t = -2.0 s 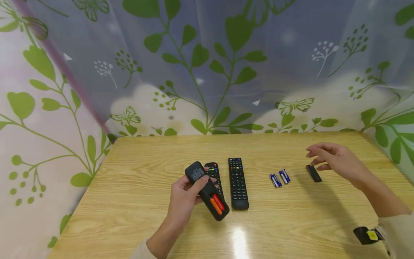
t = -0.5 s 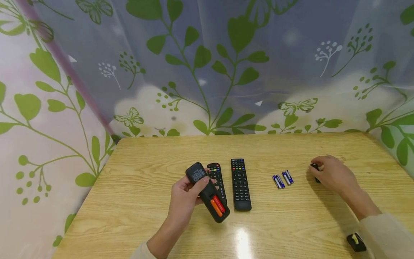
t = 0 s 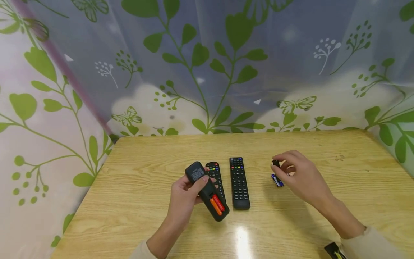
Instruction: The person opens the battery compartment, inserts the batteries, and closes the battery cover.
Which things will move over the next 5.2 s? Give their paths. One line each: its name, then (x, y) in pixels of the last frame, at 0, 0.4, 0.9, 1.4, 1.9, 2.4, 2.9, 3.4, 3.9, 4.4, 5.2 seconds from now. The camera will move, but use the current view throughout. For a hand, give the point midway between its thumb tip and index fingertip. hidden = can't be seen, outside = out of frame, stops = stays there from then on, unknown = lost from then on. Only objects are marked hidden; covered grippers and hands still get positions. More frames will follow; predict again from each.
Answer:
narrow black battery cover: (276, 165) (236, 186) (220, 198) (219, 205) (218, 206) (219, 208) (219, 209) (218, 208) (217, 208) (215, 206) (217, 203)
left hand: (208, 171) (208, 171) (207, 172) (210, 174) (209, 173) (211, 174) (212, 177) (209, 175) (205, 179) stops
right hand: (269, 163) (230, 184) (215, 197) (215, 200) (217, 197) (221, 205) (221, 205) (220, 203) (221, 202) (218, 199) (214, 197)

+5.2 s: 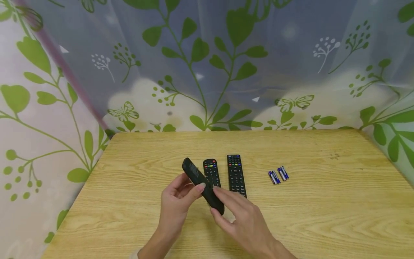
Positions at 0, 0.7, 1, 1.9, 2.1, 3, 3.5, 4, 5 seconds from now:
black remote with white buttons: (203, 186) (196, 177) (190, 173) (178, 181) stops
left hand: (201, 176) (187, 166) (181, 165) (171, 177) (171, 177) (173, 180) (173, 181) (170, 184) (186, 170)
right hand: (212, 194) (204, 183) (198, 178) (184, 179) (183, 181) (183, 182) (183, 183) (183, 186) (219, 163)

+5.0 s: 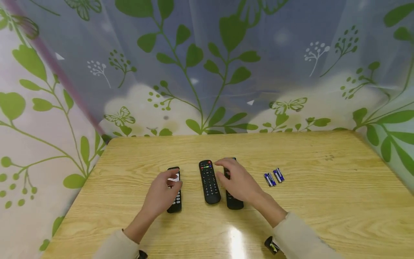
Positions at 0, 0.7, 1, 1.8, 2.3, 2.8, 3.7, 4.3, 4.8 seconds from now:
rounded black remote: (210, 182) (210, 182) (210, 182) (210, 182) (209, 183) (207, 182) (211, 165) (213, 167) (211, 171)
left hand: (182, 173) (206, 171) (209, 169) (212, 176) (212, 175) (210, 173) (207, 151) stops
right hand: (215, 166) (258, 164) (275, 165) (292, 169) (291, 172) (284, 171) (248, 173) (225, 175) (219, 180)

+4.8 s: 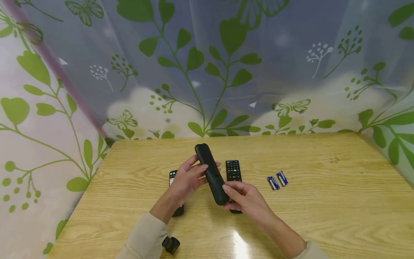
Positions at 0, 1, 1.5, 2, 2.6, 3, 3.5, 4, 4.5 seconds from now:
rounded black remote: (212, 174) (212, 177) (214, 181) (213, 182) (219, 181) (219, 181) (219, 181) (215, 177) (210, 177)
left hand: (208, 157) (210, 160) (214, 167) (214, 169) (220, 168) (221, 168) (221, 169) (214, 162) (207, 161)

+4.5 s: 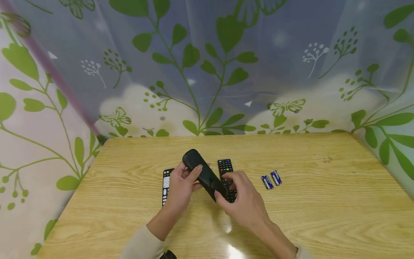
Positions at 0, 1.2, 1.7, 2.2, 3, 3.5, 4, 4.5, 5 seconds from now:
rounded black remote: (205, 176) (206, 179) (202, 180) (202, 179) (198, 178) (196, 178) (196, 180) (195, 182) (194, 183)
rounded black battery cover: (218, 191) (222, 194) (265, 170) (302, 166) (310, 171) (309, 171) (311, 175) stops
left hand: (202, 160) (204, 163) (200, 163) (200, 163) (196, 162) (193, 162) (193, 163) stops
right hand: (218, 182) (220, 187) (259, 166) (295, 161) (303, 169) (301, 170) (295, 164) (273, 169) (271, 172)

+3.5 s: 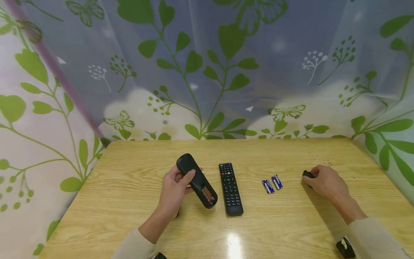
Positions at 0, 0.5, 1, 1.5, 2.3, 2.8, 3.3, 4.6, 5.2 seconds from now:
rounded black remote: (197, 181) (198, 182) (196, 184) (196, 185) (194, 185) (195, 185) (195, 186) (193, 188) (197, 188)
blue and silver battery: (279, 181) (279, 181) (279, 181) (278, 181) (272, 175) (232, 184) (209, 199) (205, 204) (209, 204)
right hand: (302, 174) (295, 168) (273, 173) (272, 176) (265, 172) (230, 183) (209, 199) (206, 208) (212, 205)

